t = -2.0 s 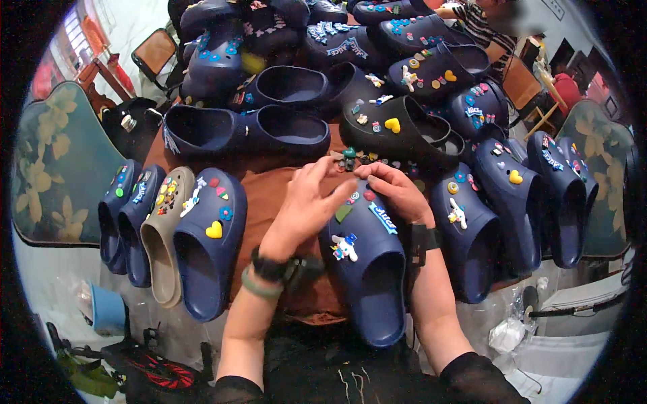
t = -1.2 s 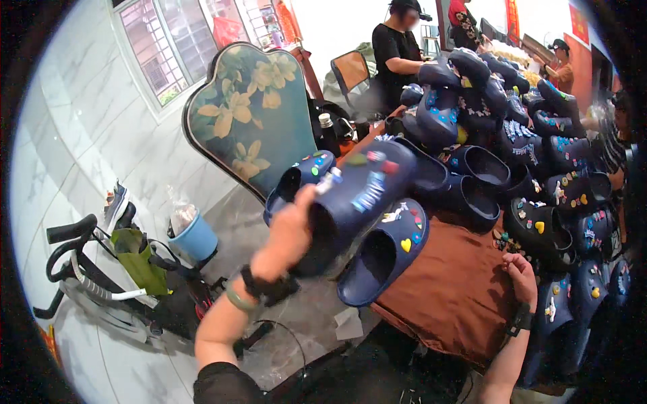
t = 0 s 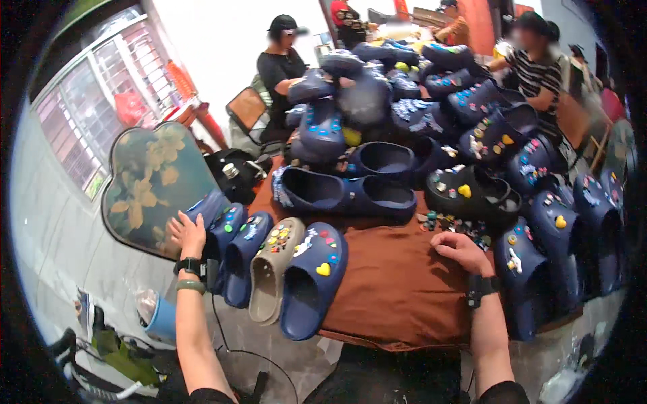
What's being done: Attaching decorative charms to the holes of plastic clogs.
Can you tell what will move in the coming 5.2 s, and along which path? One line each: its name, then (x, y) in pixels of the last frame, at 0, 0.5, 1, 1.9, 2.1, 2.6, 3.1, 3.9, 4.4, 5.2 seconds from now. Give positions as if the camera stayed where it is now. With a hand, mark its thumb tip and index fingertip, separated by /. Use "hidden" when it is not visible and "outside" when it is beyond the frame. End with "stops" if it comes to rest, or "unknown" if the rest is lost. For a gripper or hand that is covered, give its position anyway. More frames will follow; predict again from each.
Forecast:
navy clog with blue lettering and cartoon charms: (206, 210) (197, 229) stops
black clog with heel strap: (472, 194) (472, 194) (477, 195) (432, 282) (427, 282) (424, 283) (434, 284) (439, 292) stops
left hand: (201, 217)/(178, 213) (389, 231)/(381, 203) (461, 205)/(470, 200) (409, 304)/(423, 292) (351, 303)/(344, 276) (350, 291)/(340, 268) (421, 230)/(418, 226) (431, 241)/(429, 231) (439, 249)/(445, 233) (431, 238)/(427, 232)
right hand: (437, 248)/(435, 246) (431, 238)/(428, 243) (425, 234)/(420, 232) (438, 240)/(428, 231) (437, 243)/(428, 234) (443, 226)/(431, 227) (453, 225)/(438, 227) (452, 266)/(432, 245) (454, 226)/(448, 238) (437, 237)/(436, 227)

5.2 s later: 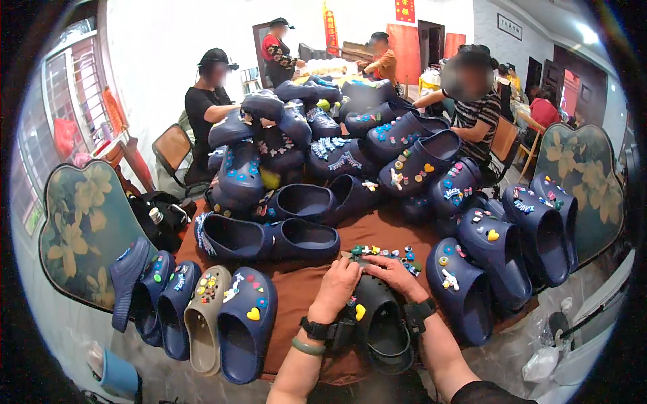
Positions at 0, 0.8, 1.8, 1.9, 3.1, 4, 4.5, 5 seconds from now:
black clog with heel strap: (381, 318) (382, 319) (379, 323) (379, 322) (375, 325) (376, 323) (367, 324) (350, 323)
left hand: (360, 272)/(355, 267) (360, 271)/(354, 267) (346, 269)/(347, 269) (344, 266)/(346, 267) (352, 285)/(343, 282) (332, 266)/(338, 269) (355, 295)/(332, 296) (329, 296)/(318, 296)
right hand: (366, 270)/(363, 260) (364, 270)/(360, 263) (362, 277)/(358, 267) (362, 277)/(358, 266) (366, 274)/(363, 270) (375, 269)/(372, 262) (374, 265)/(371, 261) (352, 276)/(352, 270)

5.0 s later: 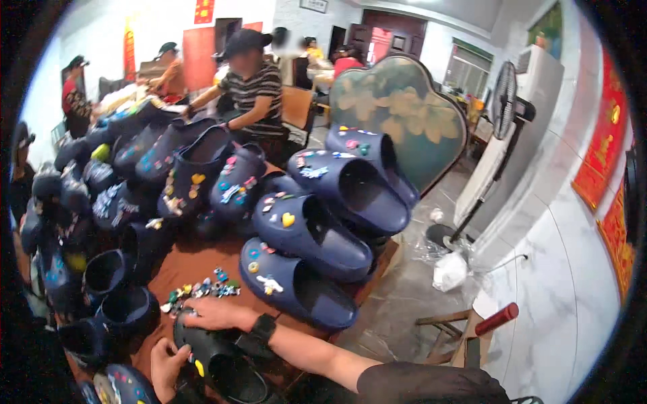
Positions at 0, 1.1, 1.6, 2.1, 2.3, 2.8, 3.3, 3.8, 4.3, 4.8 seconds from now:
black clog with heel strap: (222, 364) (221, 356) (237, 357) (242, 361) (242, 362) (245, 363) (237, 365) (231, 370) (226, 370) (222, 353)
yellow heart charm: (200, 368) (200, 368) (200, 368) (204, 366) (205, 366) (208, 365) (206, 362) (206, 367) (203, 347) (225, 297)
small round pastel charm: (191, 357) hidden (172, 333) hidden hidden hidden hidden hidden hidden hidden
left hand: (186, 349)/(179, 353) (192, 352)/(188, 358) (170, 325)/(179, 331) (157, 315)/(178, 319) (147, 316)/(173, 312) (149, 314)/(173, 310) (154, 311)/(176, 312) (157, 312)/(176, 314) (177, 312)/(183, 313) (192, 315)/(184, 306)
right hand: (188, 320)/(188, 313) (192, 301)/(194, 302) (203, 291)/(207, 289) (214, 372)/(207, 366) (216, 370)/(213, 363) (219, 366)/(213, 357) (212, 363)/(208, 354) (210, 367)/(206, 360) (201, 355)/(200, 345) (219, 291)/(222, 292)

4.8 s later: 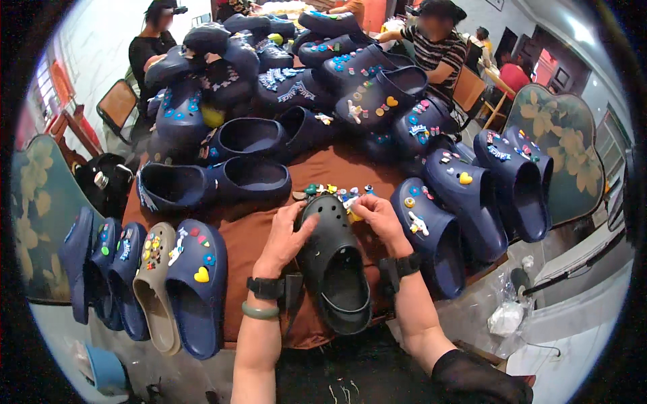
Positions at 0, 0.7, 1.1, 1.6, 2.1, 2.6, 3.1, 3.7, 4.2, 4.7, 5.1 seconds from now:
black clog with heel strap: (335, 263) (331, 263) (331, 263) (331, 263) (334, 262) (332, 263) (331, 262) (327, 261) (318, 248) (320, 235) (328, 241)
yellow heart charm: (355, 215) hidden hidden hidden (366, 223) (363, 223) (369, 239) (419, 308) (357, 292) hidden hidden
left hand: (311, 217)/(303, 206) (294, 212)/(288, 206) (296, 209)/(296, 204) (320, 256)/(312, 253) (330, 265)/(313, 258) (314, 268)/(312, 253) (316, 264)/(314, 245) (308, 255)/(305, 246) (297, 259)/(292, 254) (308, 255)/(301, 247) (315, 257)/(307, 254)
right hand: (350, 208)/(351, 210) (347, 216)/(357, 198) (349, 209)/(359, 201) (347, 207)/(354, 205) (391, 183)/(387, 185) (357, 230)/(364, 219) (367, 243)/(372, 233) (414, 311)/(412, 307) (342, 298)/(332, 297) (307, 255)/(300, 245) (314, 266)/(308, 253)

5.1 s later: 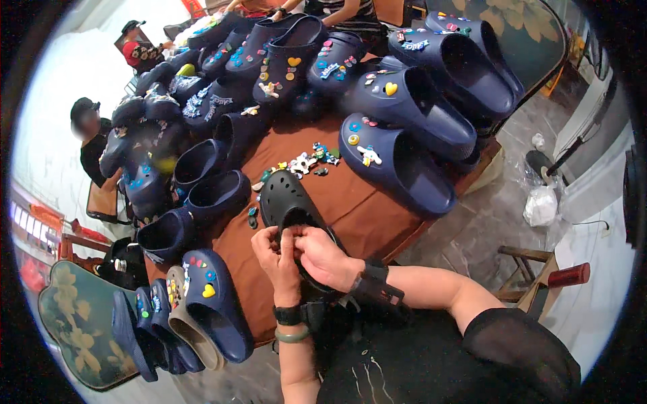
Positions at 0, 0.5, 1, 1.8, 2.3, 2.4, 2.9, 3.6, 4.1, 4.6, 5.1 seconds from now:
black clog with heel strap: (292, 212) (296, 233) (315, 222) (302, 230) (313, 234) (313, 234) (313, 234) (315, 236) (322, 237) stops
white and blue cartoon dog charm: (302, 164) (302, 164) (302, 164) (302, 164) (302, 164) (302, 164) (294, 156) (256, 228) (282, 220) (289, 232) (290, 234)
left hand: (286, 232)/(281, 232) (259, 230)/(264, 226) (288, 211)/(285, 206) (289, 241)/(276, 232) (264, 216)/(265, 222) (254, 196)/(259, 205) (255, 199)/(261, 199) (246, 213)/(252, 210) (281, 208)/(277, 212) (281, 233)/(284, 224) (286, 239)/(285, 230)
right hand: (289, 240)/(279, 232) (430, 242)/(423, 240) (421, 222)/(422, 218) (426, 222)/(426, 219) (334, 194)/(331, 187) (312, 161)/(309, 152) (298, 160)/(299, 155) (282, 175)/(279, 175) (284, 180)/(285, 180) stops

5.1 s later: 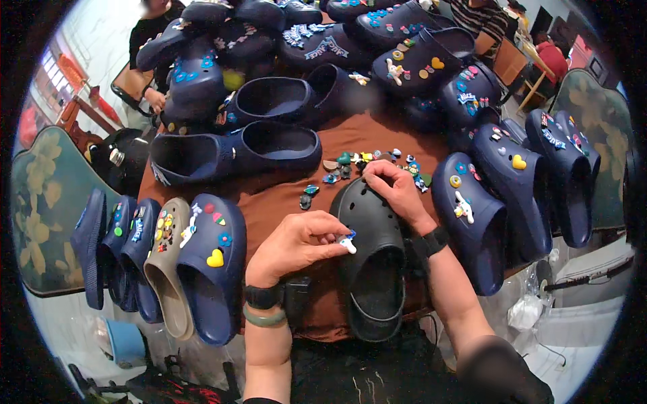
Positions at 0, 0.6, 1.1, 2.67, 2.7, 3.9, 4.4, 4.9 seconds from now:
left hand: (345, 248)/(347, 235) (339, 246)/(340, 233) (326, 265)/(352, 243) (344, 247)/(347, 237) (344, 248)/(346, 238) (341, 256)/(350, 238) (329, 256)/(346, 234) (315, 205)/(316, 197)

